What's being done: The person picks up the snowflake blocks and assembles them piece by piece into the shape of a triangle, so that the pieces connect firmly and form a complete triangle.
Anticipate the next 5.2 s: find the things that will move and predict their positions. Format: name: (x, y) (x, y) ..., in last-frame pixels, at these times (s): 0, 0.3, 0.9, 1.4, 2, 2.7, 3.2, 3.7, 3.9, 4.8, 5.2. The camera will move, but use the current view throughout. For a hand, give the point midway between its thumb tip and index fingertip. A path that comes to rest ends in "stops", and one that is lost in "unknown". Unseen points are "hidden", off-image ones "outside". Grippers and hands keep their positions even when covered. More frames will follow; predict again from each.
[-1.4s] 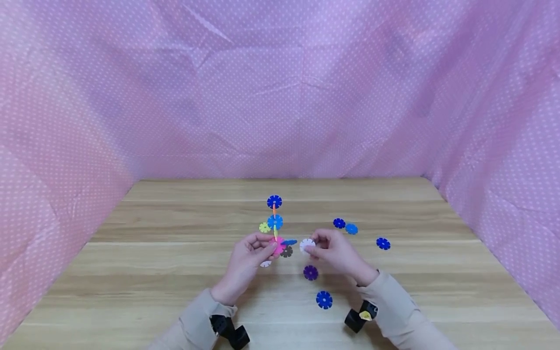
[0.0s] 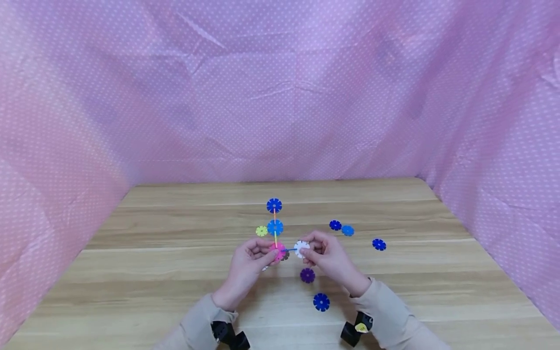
multicolored snowflake block assembly: (276, 234) (275, 236) (275, 235) (275, 236) (266, 232) (256, 230) (253, 230) (255, 231) (257, 231) (267, 231) (268, 230)
white snowflake block: (302, 249) (300, 250) (301, 251) (297, 253) (290, 246) (280, 241) (277, 241) (280, 241) (281, 242) (291, 241) (293, 242)
purple snowflake block: (307, 275) (307, 275) (307, 275) (307, 275) (307, 275) (307, 275) (307, 273) (309, 273) (309, 267) (308, 240) (309, 240)
left hand: (275, 251) (274, 254) (274, 255) (272, 253) (263, 249) (252, 245) (249, 246) (251, 246) (253, 246) (264, 246) (265, 246)
right hand: (297, 250) (296, 253) (296, 254) (293, 255) (295, 259) (301, 272) (300, 277) (303, 280) (305, 274) (303, 245) (303, 246)

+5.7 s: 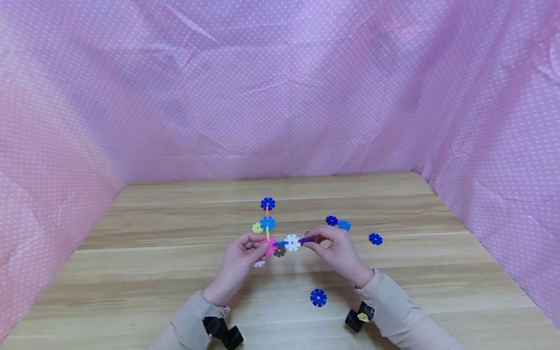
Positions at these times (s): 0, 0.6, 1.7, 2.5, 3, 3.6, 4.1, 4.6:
multicolored snowflake block assembly: (268, 229) (272, 231) (273, 236) (265, 231) (252, 226) (240, 223) stops
white snowflake block: (292, 242) (296, 242) (296, 251) (289, 246) (277, 238) (265, 231) stops
purple snowflake block: (307, 239) (310, 241) (309, 251) (302, 244) (290, 236) (276, 227) stops
left hand: (265, 246) (270, 247) (270, 253) (262, 246) (250, 241) (237, 237) stops
right hand: (301, 244) (305, 244) (304, 254) (304, 250) (309, 275) (310, 300) (311, 311) (310, 308)

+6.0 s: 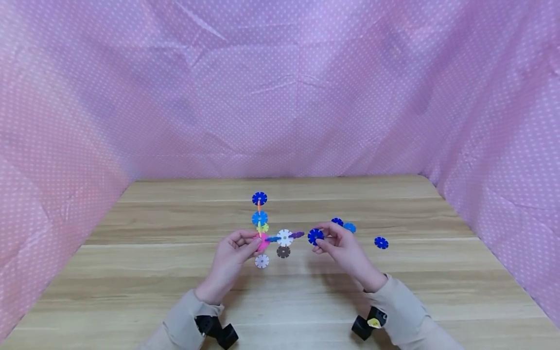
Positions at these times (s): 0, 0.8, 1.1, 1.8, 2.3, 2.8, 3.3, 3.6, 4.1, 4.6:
white snowflake block: (284, 237) (286, 238) (286, 239) (287, 240) (288, 245) (288, 249) (287, 250) (286, 249) (284, 247) (282, 245)
purple snowflake block: (297, 235) (299, 235) (299, 236) (299, 238) (300, 245) (300, 248) (300, 250) (298, 248) (297, 248) (294, 245)
dark blue snowflake block: (316, 236) (315, 234) (313, 234) (313, 238) (314, 244) (313, 247) (313, 249) (311, 248) (309, 248) (305, 245)
left hand: (257, 240) (259, 240) (259, 242) (259, 243) (262, 245) (262, 250) (262, 252) (261, 250) (258, 249) (255, 245)
right hand: (314, 237) (314, 234) (311, 232) (311, 236) (311, 242) (310, 247) (309, 247) (308, 246) (306, 246) (303, 245)

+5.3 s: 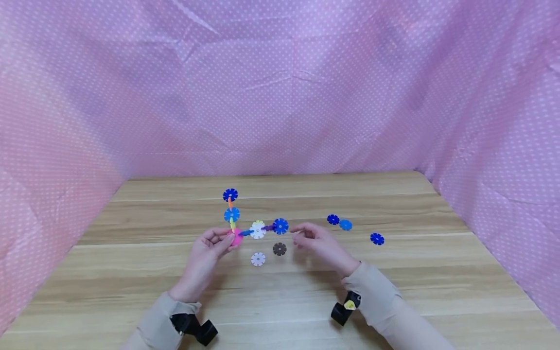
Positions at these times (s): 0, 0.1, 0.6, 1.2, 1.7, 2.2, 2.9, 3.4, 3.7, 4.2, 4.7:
multicolored snowflake block assembly: (233, 222) (229, 219) (224, 213) (228, 211) (235, 214) (242, 219) (252, 227) (254, 227) (256, 228) (258, 230) (260, 232)
white snowflake block: (258, 229) (255, 227) (250, 216) (255, 214) (262, 219) (269, 227) (277, 237) (279, 238) (281, 240) (284, 243) (285, 245)
purple snowflake block: (270, 227) (266, 224) (260, 212) (265, 209) (273, 215) (281, 224) (290, 236) (292, 236) (294, 238) (296, 241) (297, 243)
dark blue snowflake block: (280, 226) (277, 221) (271, 208) (275, 205) (284, 212) (293, 222) (302, 234) (304, 235) (306, 237) (308, 240) (309, 241)
brown snowflake block: (279, 249) (279, 249) (279, 250) (283, 253) (296, 253) (315, 232) (318, 232) (320, 233) (322, 234) (323, 239) (324, 240)
left hand: (230, 236) (227, 234) (222, 226) (227, 223) (234, 228) (241, 233) (249, 242) (251, 243) (254, 244) (258, 246) (258, 246)
right hand: (290, 237) (286, 238) (272, 247) (274, 263) (288, 262) (309, 238) (317, 235) (320, 237) (319, 237) (320, 243) (320, 243)

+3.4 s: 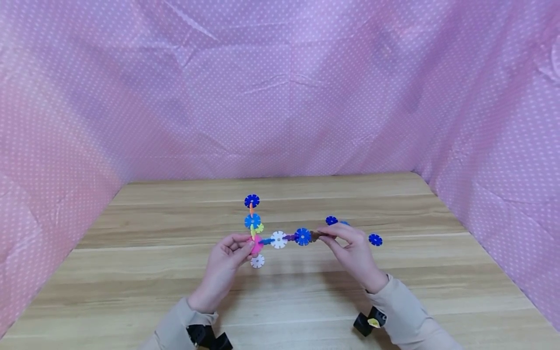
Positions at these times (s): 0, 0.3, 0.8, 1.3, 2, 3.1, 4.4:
multicolored snowflake block assembly: (253, 228) (255, 229) (257, 231) (259, 234) (276, 271) (287, 275) (285, 261)
white snowflake block: (278, 239) (280, 241) (283, 244) (284, 246) (303, 282) (313, 288) (307, 269)
purple snowflake block: (291, 237) (293, 239) (295, 242) (296, 244) (315, 279) (324, 285) (317, 271)
dark blue snowflake block: (303, 236) (305, 238) (307, 241) (308, 242) (326, 277) (335, 283) (328, 269)
brown snowflake block: (318, 233) (320, 234) (321, 239) (322, 240) (337, 273) (347, 280) (338, 270)
dark blue snowflake block: (375, 239) (375, 239) (375, 239) (375, 239) (375, 239) (375, 238) (330, 233)
left hand: (250, 244) (253, 245) (257, 247) (257, 248) (268, 245) (280, 252) (281, 246)
right hand: (318, 237) (317, 238) (319, 243) (319, 243) (336, 278) (376, 240) (324, 235)

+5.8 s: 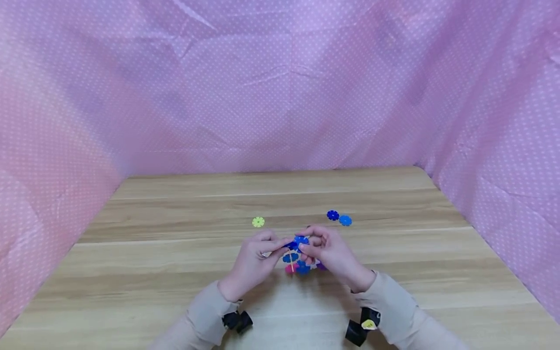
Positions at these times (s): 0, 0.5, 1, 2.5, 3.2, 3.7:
multicolored snowflake block assembly: (291, 260) (288, 260) (284, 264) (278, 266) stops
purple snowflake block: (321, 266) (321, 268) (317, 270) (311, 272) stops
dark blue snowflake block: (301, 243) (299, 247) (295, 251) (290, 252) stops
brown snowflake block: (312, 231) (312, 231) (312, 231) (316, 228) (310, 240) (308, 246)
left hand: (288, 248) (285, 251) (280, 255) stops
right hand: (296, 244) (295, 247) (318, 231) (311, 237) (307, 245) (304, 253)

